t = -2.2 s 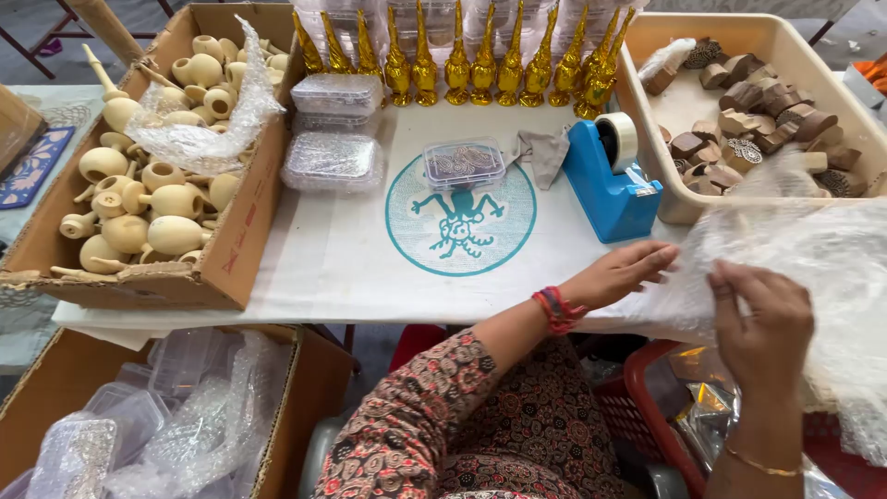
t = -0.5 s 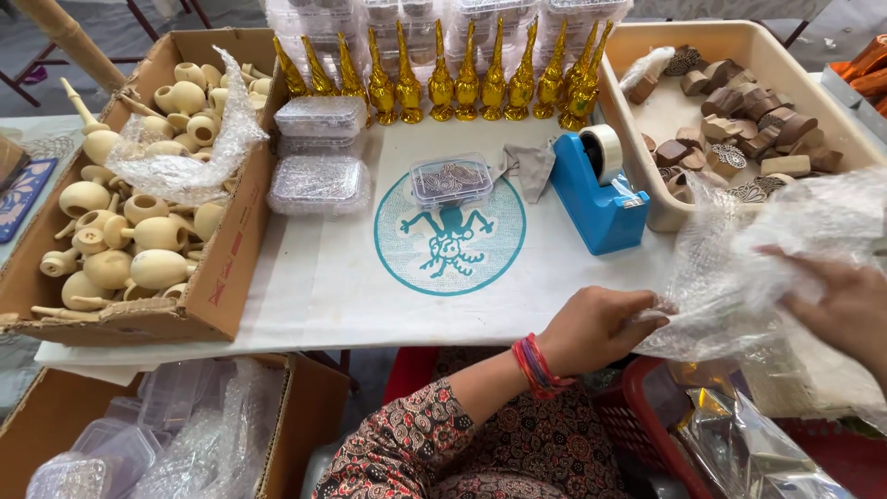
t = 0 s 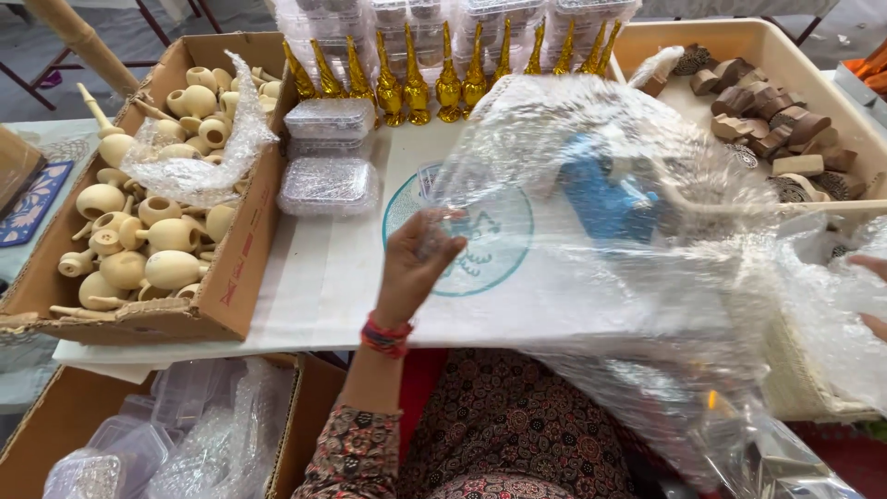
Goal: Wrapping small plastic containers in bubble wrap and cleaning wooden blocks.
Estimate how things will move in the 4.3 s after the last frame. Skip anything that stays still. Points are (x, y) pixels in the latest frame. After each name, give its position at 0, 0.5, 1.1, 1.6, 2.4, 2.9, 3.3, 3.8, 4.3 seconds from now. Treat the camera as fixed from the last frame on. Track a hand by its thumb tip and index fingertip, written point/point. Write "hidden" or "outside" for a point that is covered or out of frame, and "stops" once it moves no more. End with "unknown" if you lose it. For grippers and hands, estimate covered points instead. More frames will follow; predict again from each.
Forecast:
clear plastic container with wooden blocks: (457, 182) (457, 182) (457, 182) (468, 182) (504, 140) (526, 90) (513, 93) (436, 172) (491, 132)
bubble wrap sheet: (589, 215) (474, 270) (443, 266) (456, 261) (472, 254) (473, 256) (466, 206) (473, 222) (476, 214)
bundle of bubble wrap sheets: (838, 298) (813, 291) (762, 278) stops
left hand: (462, 241)/(461, 224) (372, 255)/(372, 239) (449, 284)/(411, 238) (458, 303)/(436, 242) (431, 297)/(443, 234) (454, 289)/(450, 226) (462, 238)/(462, 168) (460, 226)/(454, 186) (457, 244)/(455, 177)

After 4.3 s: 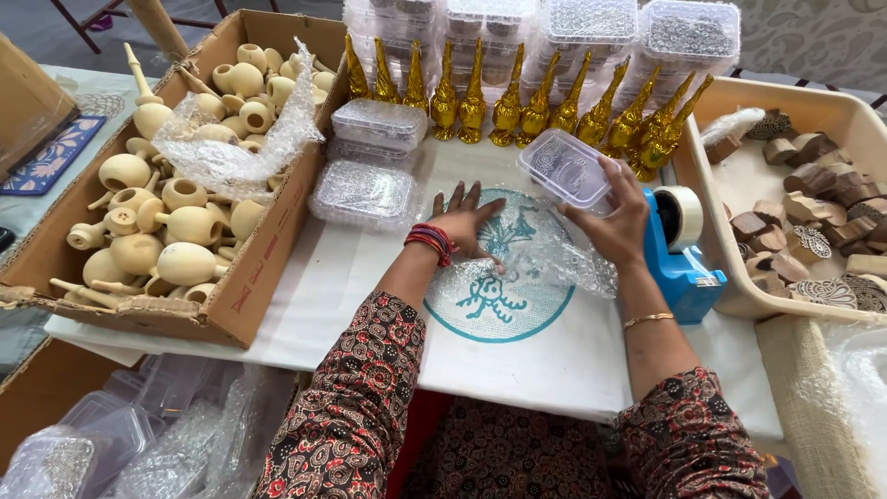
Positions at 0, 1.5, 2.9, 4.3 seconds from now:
clear plastic container with wooden blocks: (567, 169) (517, 233) stops
bubble wrap sheet: (520, 243) (522, 245) (525, 222) (526, 213)
left hand: (495, 271)/(504, 199) (487, 224)/(485, 202) (464, 178)/(454, 173) (500, 259)/(504, 201)
right hand: (555, 209)/(591, 159) (580, 198)/(566, 213) (495, 270)/(515, 201) (512, 272)/(526, 206)

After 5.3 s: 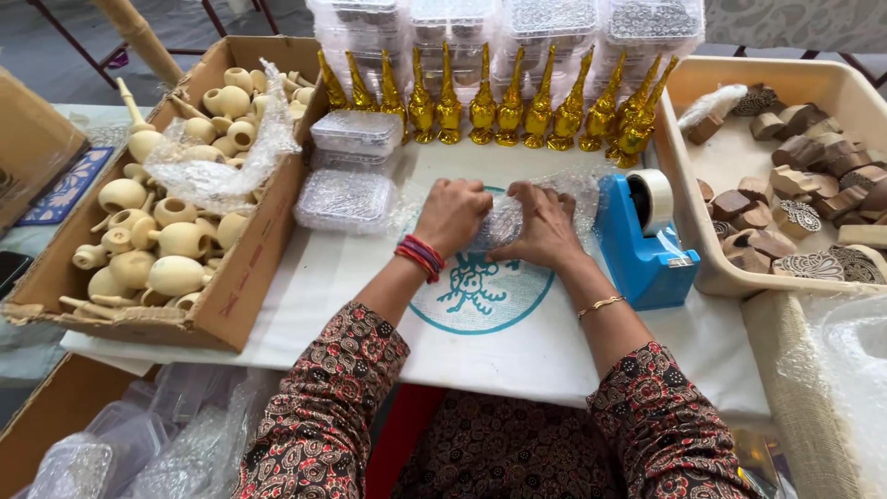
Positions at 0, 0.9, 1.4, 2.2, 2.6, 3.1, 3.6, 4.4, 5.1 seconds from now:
strip of clear tape: hidden hidden hidden hidden hidden (665, 249) (674, 225) (586, 274) (518, 207)
left hand: (485, 206)/(482, 213) (486, 240)/(484, 219) stops
right hand: (490, 268)/(508, 194) (497, 247)/(523, 214) (690, 231)/(700, 230) (711, 240)/(717, 245) (675, 242)/(704, 248) (672, 249)/(692, 244) (689, 242)/(695, 240) (594, 269)/(599, 264) (509, 214)/(530, 198)

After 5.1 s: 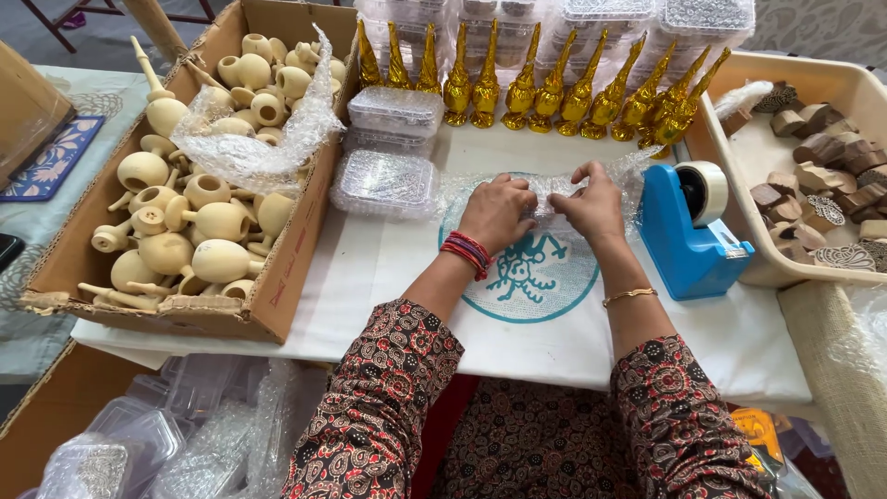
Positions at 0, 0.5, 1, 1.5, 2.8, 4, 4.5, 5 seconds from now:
strip of clear tape: hidden hidden hidden (718, 231) (743, 271) (540, 188) hidden hidden
left hand: (533, 226)/(530, 210) (533, 225)/(527, 209) (534, 225)/(528, 207) (514, 230)/(510, 210) (517, 225)/(510, 208) (516, 225)/(512, 204) (515, 225)/(520, 197) (513, 221)/(516, 205)
right hand: (552, 199)/(575, 182) (564, 214)/(581, 195) (567, 255)/(572, 221) (723, 235)/(738, 238) (755, 273)/(759, 285) (532, 203)/(547, 175) (534, 207)/(557, 179) (559, 248)/(543, 198)

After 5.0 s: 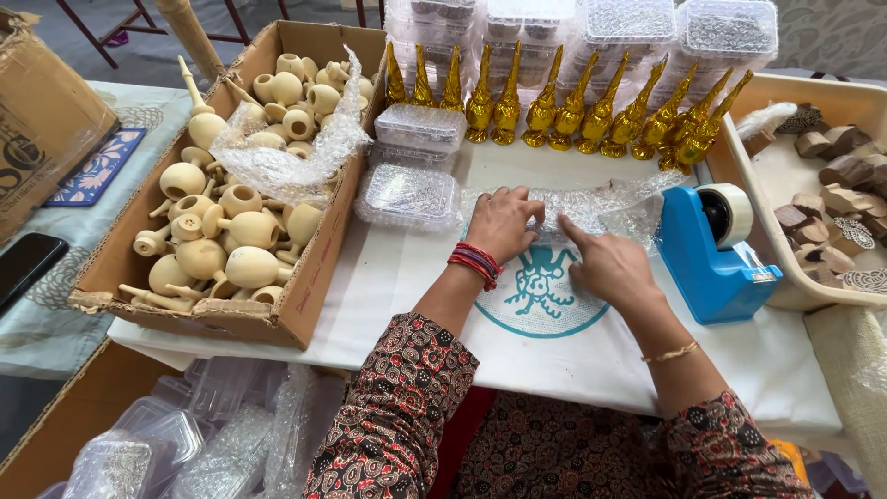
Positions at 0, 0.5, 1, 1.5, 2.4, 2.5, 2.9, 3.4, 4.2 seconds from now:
clear plastic container with wooden blocks: (557, 213) (561, 218) (564, 186) (606, 187) (582, 209) (582, 211) (586, 220) (584, 220) (590, 225)
bubble wrap sheet: (565, 213) (564, 219) (583, 172) (625, 152) (587, 182) (589, 185) (593, 197) (593, 193) (597, 211)
left hand: (534, 238)/(536, 222) (543, 255)/(554, 183) (567, 229)/(553, 175) (590, 204)/(553, 159) (577, 187)/(577, 171) (577, 189)/(578, 170) (585, 196)/(586, 177) (552, 184)/(569, 184) (587, 199)/(599, 182)
right hand: (580, 266)/(563, 216) (592, 200)/(591, 201) (567, 231)/(566, 231) (629, 188)/(624, 160) (644, 185)/(594, 182) (635, 187)/(596, 183) (617, 197)/(596, 183) (619, 194)/(602, 178) (620, 198)/(614, 179)

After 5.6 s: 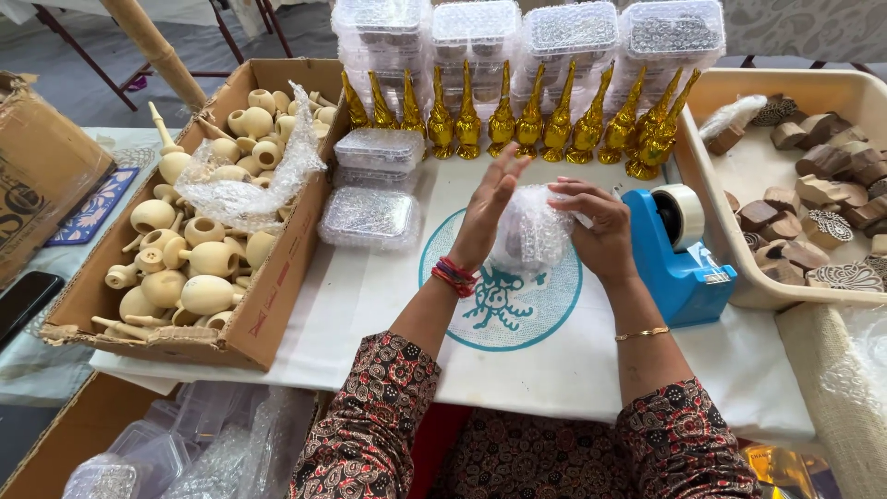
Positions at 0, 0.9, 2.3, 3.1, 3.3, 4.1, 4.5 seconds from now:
clear plastic container with wooden blocks: (535, 229) (536, 219) (537, 212) (535, 202) (522, 187) stops
bubble wrap sheet: (535, 225) (537, 212) (537, 204) (537, 195) (526, 180) stops
strip of clear tape: hidden hidden hidden hidden (705, 246) (717, 237) (730, 270)
left hand: (522, 194)/(527, 155) (548, 237)/(541, 187) (536, 232)/(536, 214) (539, 231)/(533, 205) (532, 216)/(520, 190) stops
right hand: (560, 215)/(549, 204) (553, 216)/(558, 180) (541, 234)/(546, 199) (610, 215)/(623, 195) (717, 234)/(728, 234) (746, 243)/(745, 245) (740, 272)/(742, 275)

